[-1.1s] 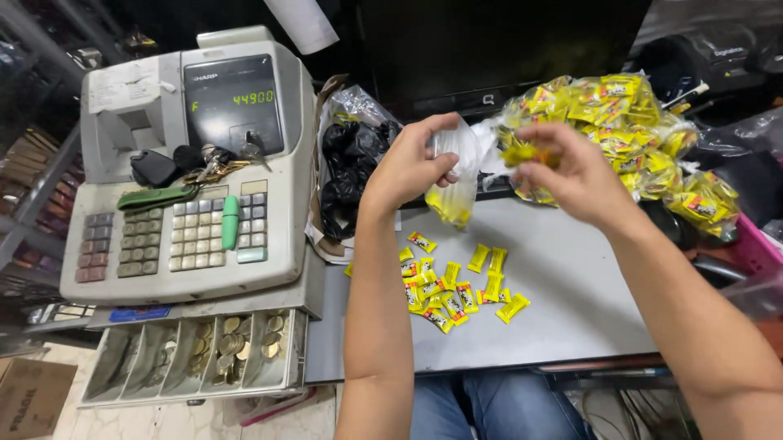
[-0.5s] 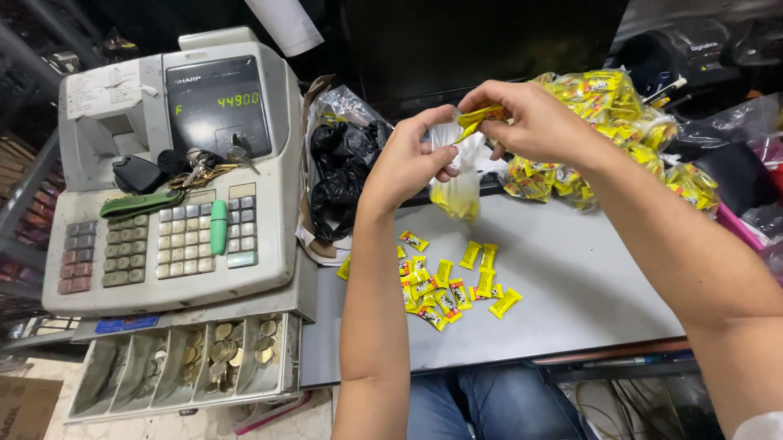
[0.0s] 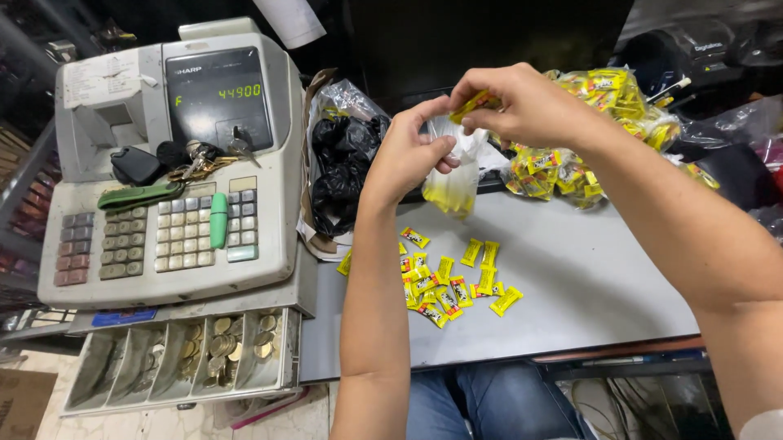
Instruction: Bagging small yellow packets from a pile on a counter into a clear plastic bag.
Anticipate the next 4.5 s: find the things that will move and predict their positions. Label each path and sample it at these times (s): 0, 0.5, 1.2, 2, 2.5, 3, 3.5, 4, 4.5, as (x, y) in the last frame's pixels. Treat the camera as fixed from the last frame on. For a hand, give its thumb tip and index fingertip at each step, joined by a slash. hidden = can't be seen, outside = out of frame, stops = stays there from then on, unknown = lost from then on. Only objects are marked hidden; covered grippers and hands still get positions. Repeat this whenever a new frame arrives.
clear plastic bag: (453, 169) (449, 175) (458, 174) (441, 188) (466, 175) (463, 179) (435, 170) (434, 175) (451, 184)
pair of yellow packets: (481, 253) (481, 253) (512, 169) hidden hidden hidden hidden hidden hidden
small bunch of yellow packets: (493, 290) (493, 290) (493, 290) (486, 284) (547, 177) (473, 148) hidden hidden hidden
single yellow packet: (415, 237) (415, 237) (415, 237) (415, 237) (415, 237) (415, 237) (432, 200) (452, 156) hidden
left hand: (453, 140)/(455, 103) (440, 149)/(441, 126) (452, 155)/(454, 127) (434, 162)/(430, 168) (460, 160)/(467, 132) (458, 162)/(474, 132) (426, 148)/(425, 130) (420, 150)/(436, 123) (460, 157)/(457, 116)
right hand: (466, 124)/(456, 113) (473, 188)/(469, 173) (497, 177)/(498, 180) (511, 297)/(488, 294) (517, 174)/(513, 177) (477, 137)/(467, 135) (427, 252)/(406, 248) (467, 163)/(453, 172) (470, 162)/(476, 162)

